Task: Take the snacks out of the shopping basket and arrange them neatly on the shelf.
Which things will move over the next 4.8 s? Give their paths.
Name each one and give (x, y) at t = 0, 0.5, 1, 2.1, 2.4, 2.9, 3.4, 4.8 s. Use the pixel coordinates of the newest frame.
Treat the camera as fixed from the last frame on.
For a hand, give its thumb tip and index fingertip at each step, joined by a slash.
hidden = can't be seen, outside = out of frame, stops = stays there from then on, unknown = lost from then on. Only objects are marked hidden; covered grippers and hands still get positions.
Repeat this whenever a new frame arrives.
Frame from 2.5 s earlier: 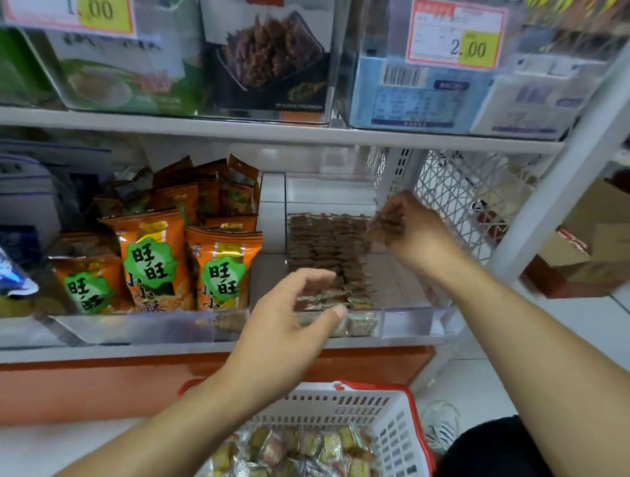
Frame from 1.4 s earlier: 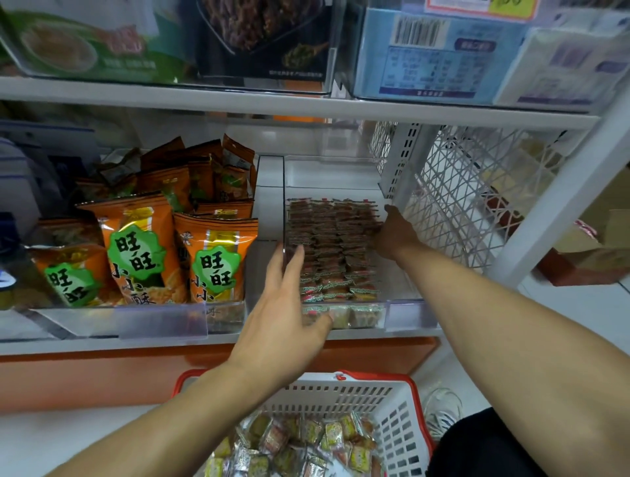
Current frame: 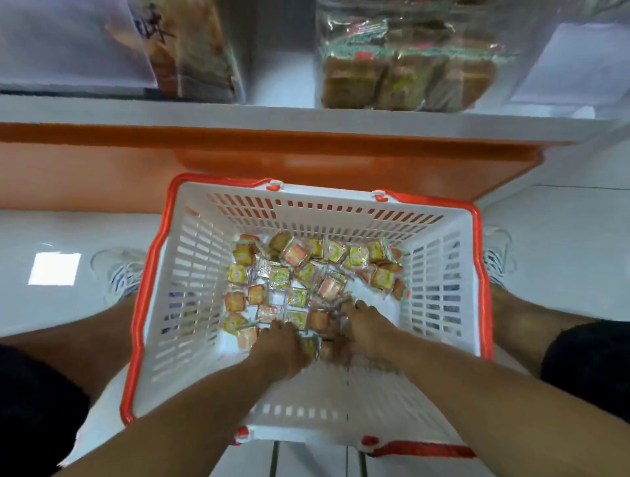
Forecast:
handful of wrapped snack cakes: (313, 346) (317, 339) (305, 338) hidden hidden outside outside hidden
left hand: (304, 350)/(290, 338) (316, 354)/(311, 344) (304, 337)/(317, 334) unknown
right hand: (347, 345)/(345, 308) (330, 347)/(331, 321) (322, 349)/(321, 317) unknown

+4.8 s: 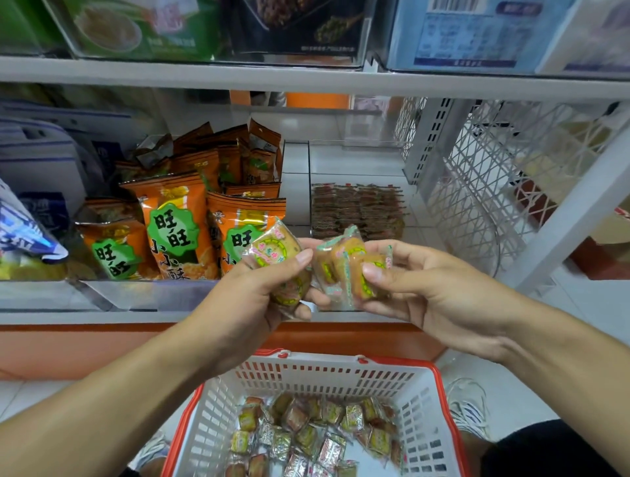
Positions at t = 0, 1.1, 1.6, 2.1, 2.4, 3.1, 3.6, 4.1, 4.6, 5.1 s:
handful of wrapped snack cakes: (279, 261) (286, 258) (330, 271) (334, 281) (335, 283) (315, 277) (337, 304) (342, 318) (418, 241) hidden
small stack of wrapped snack cakes: (352, 269) (349, 275) (409, 235) (404, 227) hidden hidden hidden hidden hidden hidden
left hand: (314, 254)/(329, 249) (319, 252)/(330, 251) (362, 281)/(356, 240) (363, 290)/(359, 253) (362, 293)/(359, 256) (350, 304)/(357, 288) (310, 247)/(343, 263) (347, 258)/(341, 229) (335, 268)/(332, 261) (337, 285)/(305, 241)
right hand: (368, 277)/(348, 257) (349, 285)/(327, 252) (415, 253)/(408, 231) (406, 240)/(411, 205) (399, 242)/(405, 206) (321, 280)/(306, 254) (353, 318)/(337, 278) (344, 332)/(326, 286) (425, 253)/(421, 238) (403, 260)/(416, 214)

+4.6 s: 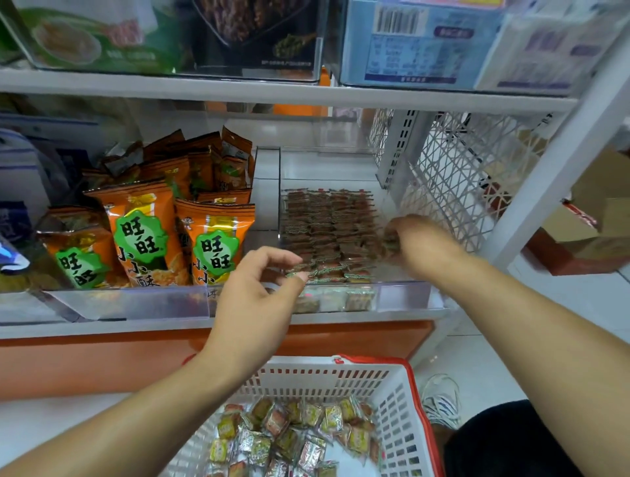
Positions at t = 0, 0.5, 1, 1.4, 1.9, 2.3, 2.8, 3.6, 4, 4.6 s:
handful of wrapped snack cakes: hidden hidden hidden (305, 436) (305, 436) (306, 436) (305, 415) (299, 330) (278, 287) (275, 283)
small stack of wrapped snack cakes: hidden hidden hidden hidden hidden hidden hidden hidden (365, 268) (337, 276)
left hand: (302, 271)/(299, 264) (305, 287)/(275, 246) (291, 394)/(276, 390) outside/(259, 435) outside/(275, 435) outside/(289, 432) (311, 382)/(327, 413) (314, 317)/(332, 313) (295, 283)/(297, 283) (299, 283)/(286, 282)
right hand: (392, 254)/(389, 240) (374, 261)/(385, 217) (301, 336)/(292, 336) (371, 445)/(340, 402) (343, 450)/(322, 410) (332, 452)/(322, 423) (329, 425)/(304, 404) (309, 367)/(290, 285) (358, 250)/(347, 244) (331, 293)/(322, 259)

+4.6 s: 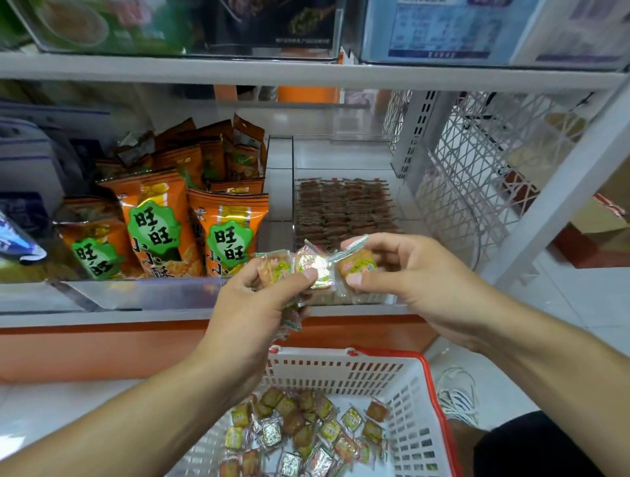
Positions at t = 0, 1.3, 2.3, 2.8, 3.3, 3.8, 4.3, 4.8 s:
handful of wrapped snack cakes: (293, 275) (316, 270) (315, 279) (310, 276) (292, 288) (296, 308) (307, 291) (308, 298)
small stack of wrapped snack cakes: (356, 268) (419, 239) hidden hidden hidden hidden hidden hidden
small wrapped snack cakes: hidden hidden hidden hidden (343, 232) (313, 273) (358, 259) (339, 276)
left hand: (317, 275)/(303, 274) (320, 271)/(319, 261) (322, 277)/(320, 272) (320, 275)/(319, 267) (309, 247)/(318, 266) (281, 230)/(337, 266) (299, 238)/(334, 274) (311, 242)/(344, 269)
right hand: (350, 285)/(341, 250) (415, 253)/(416, 234) (404, 257)/(398, 217) (401, 244)/(382, 211) (344, 249)/(351, 227) (319, 286)/(318, 249) (350, 280)/(335, 236) (341, 293)/(321, 250)

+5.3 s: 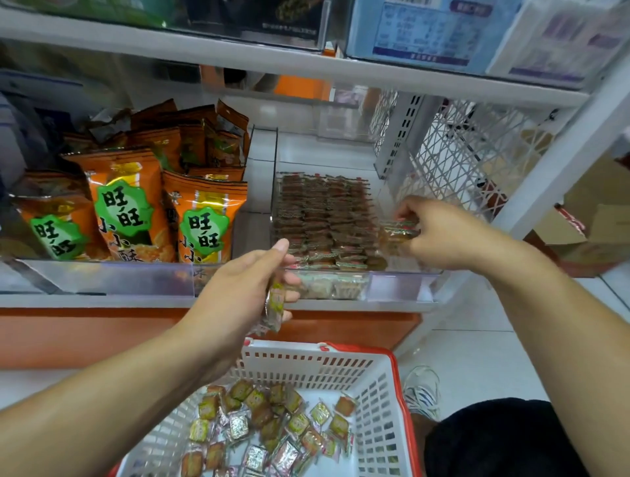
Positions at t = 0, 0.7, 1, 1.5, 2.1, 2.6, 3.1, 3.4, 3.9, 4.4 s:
handful of wrapped snack cakes: (275, 300) (274, 305) (277, 298) (289, 276) (283, 261) (291, 253) (312, 283) (317, 284) (310, 281) (313, 293)
small wrapped snack cake: hidden hidden hidden (321, 261) (313, 264) (365, 235) (385, 255) (383, 258) (388, 263) (381, 262)
left hand: (282, 239)/(299, 259) (271, 261)/(299, 264) (279, 278)/(317, 264) (283, 270)/(319, 258) (287, 257)/(307, 257) (283, 251)/(286, 244) (311, 279)/(313, 270) (311, 280)/(312, 271) (304, 272)/(284, 243) (313, 282)/(272, 226)
right hand: (398, 244)/(394, 223) (377, 239)/(374, 219) (276, 334)/(266, 254) (324, 266)/(306, 242) (325, 261)/(311, 256) (355, 240)/(363, 221) (391, 257)/(374, 250) (374, 249)/(368, 258) (385, 260)/(391, 251) (374, 264)/(377, 264)

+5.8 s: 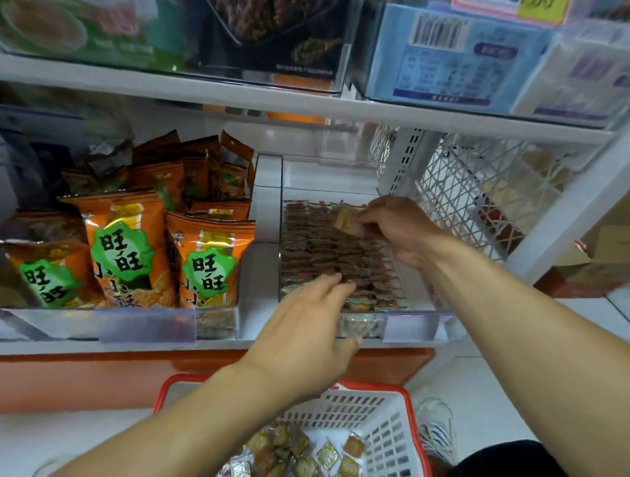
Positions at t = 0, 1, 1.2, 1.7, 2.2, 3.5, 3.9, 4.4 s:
few wrapped snack cakes: hidden hidden hidden hidden hidden outside (287, 404) (277, 331)
few wrapped snack cakes: hidden hidden hidden hidden hidden outside (317, 380) (320, 294)
left hand: (365, 329)/(358, 266) (361, 349)/(361, 291) (360, 353)/(360, 293) (328, 364)/(333, 357) outside outside (301, 391)/(332, 377) (293, 296)/(311, 303)
right hand: (355, 221)/(359, 215) (389, 209)/(386, 208) (392, 212)/(385, 210) (381, 235)/(381, 243) outside/(312, 444) outside (316, 415)/(290, 346) (323, 283)/(326, 281)

